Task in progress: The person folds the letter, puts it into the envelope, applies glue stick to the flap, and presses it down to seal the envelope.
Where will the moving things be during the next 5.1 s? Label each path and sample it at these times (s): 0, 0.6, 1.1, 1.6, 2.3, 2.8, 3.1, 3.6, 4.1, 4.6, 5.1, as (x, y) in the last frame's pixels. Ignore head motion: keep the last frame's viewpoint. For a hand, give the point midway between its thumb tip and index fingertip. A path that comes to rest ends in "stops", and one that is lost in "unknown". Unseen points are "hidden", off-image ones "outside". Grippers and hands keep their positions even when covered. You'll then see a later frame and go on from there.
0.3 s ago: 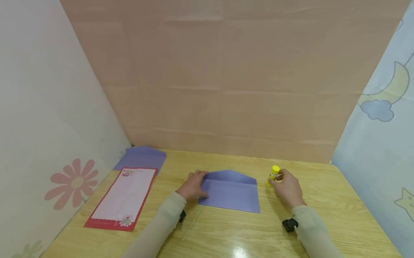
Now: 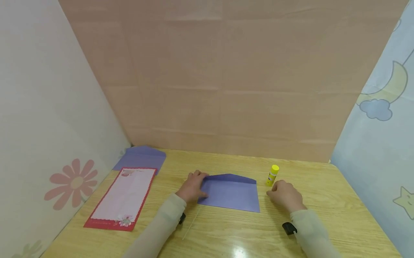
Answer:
purple envelope: (229, 193) (228, 194) (228, 193) (226, 194) (225, 195) (227, 195) (227, 194) (227, 194) (226, 194) (226, 193) (228, 182)
left hand: (212, 188) (212, 193) (222, 197) (215, 195) (219, 197) (218, 198) (215, 197) (212, 198) (209, 199) (209, 194) (210, 198)
right hand: (275, 195) (246, 197) (228, 199) (242, 199) (237, 199) (243, 198) (245, 198) (247, 198) (251, 200) (238, 206) (232, 198)

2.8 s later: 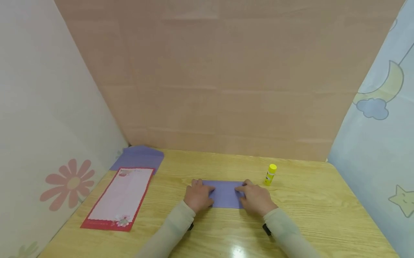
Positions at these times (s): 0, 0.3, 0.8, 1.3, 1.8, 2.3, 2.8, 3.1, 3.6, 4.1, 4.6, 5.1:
purple envelope: (225, 194) (224, 194) (225, 194) (225, 194) (226, 193) (226, 183) (228, 172) (228, 169) (230, 173) stops
left hand: (216, 197) (213, 197) (210, 198) (207, 198) (207, 193) (208, 198) (213, 200) (211, 198) (162, 181) (122, 187) (118, 194) (117, 194)
right hand: (241, 197) (243, 197) (245, 198) (249, 199) (236, 205) (230, 198) (230, 184) (231, 181) (236, 187) (244, 196) (250, 197) (249, 199)

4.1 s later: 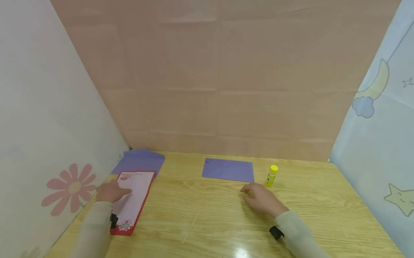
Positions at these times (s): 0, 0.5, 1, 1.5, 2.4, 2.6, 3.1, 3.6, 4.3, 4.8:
red-bordered letter paper: (125, 200) (124, 202) (124, 203) (126, 204) (153, 200) (166, 193) (207, 188) (221, 186) (226, 195) (227, 205)
left hand: (123, 191) (119, 197) (118, 198) (119, 199) (140, 186) (153, 183) (191, 181) (202, 183) (203, 187) (206, 187)
right hand: (246, 197) (252, 198) (251, 200) (250, 200) (248, 199) (245, 198) (236, 194) (249, 187) (251, 184) (251, 184)

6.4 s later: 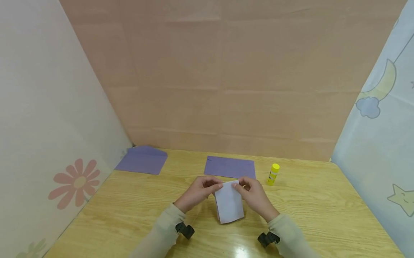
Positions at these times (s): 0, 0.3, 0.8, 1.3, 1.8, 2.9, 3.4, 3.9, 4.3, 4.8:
purple envelope: (142, 161) (142, 161) (142, 161) (142, 161) (142, 161) (143, 160) (148, 169) (167, 181) (183, 187) (199, 188)
red-bordered letter paper: (229, 202) (232, 207) (232, 206) (232, 199) (228, 191) (255, 205) stops
left hand: (225, 187) (226, 191) (222, 191) (218, 186) (212, 187) (162, 176) (170, 191) (191, 207) (208, 216) (227, 220)
right hand: (237, 188) (236, 187) (237, 185) (239, 191) (245, 191) (270, 196) (267, 195) (266, 195) (263, 198) (261, 201)

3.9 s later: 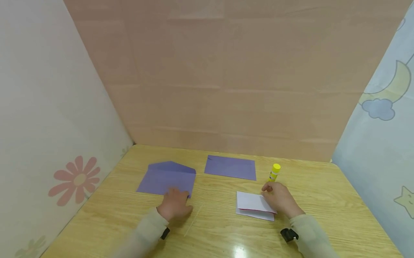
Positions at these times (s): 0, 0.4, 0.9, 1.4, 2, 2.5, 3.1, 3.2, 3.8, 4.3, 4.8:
purple envelope: (168, 180) (183, 186) (200, 188) (208, 189) (209, 189) (208, 189) (208, 188) (209, 189) (230, 200) (233, 202) (234, 200)
red-bordered letter paper: (256, 205) (256, 205) (255, 205) (255, 205) (255, 205) (255, 205) (257, 204) (254, 192) (236, 172) (229, 181) (231, 179)
left hand: (192, 207) (209, 215) (227, 220) (201, 196) (197, 195) (197, 195) (197, 195) (198, 195) (213, 204) (217, 204) (215, 191)
right hand: (267, 195) (264, 198) (261, 201) (262, 203) (262, 206) (262, 206) (270, 203) (268, 196) (251, 177) (245, 184) (246, 188)

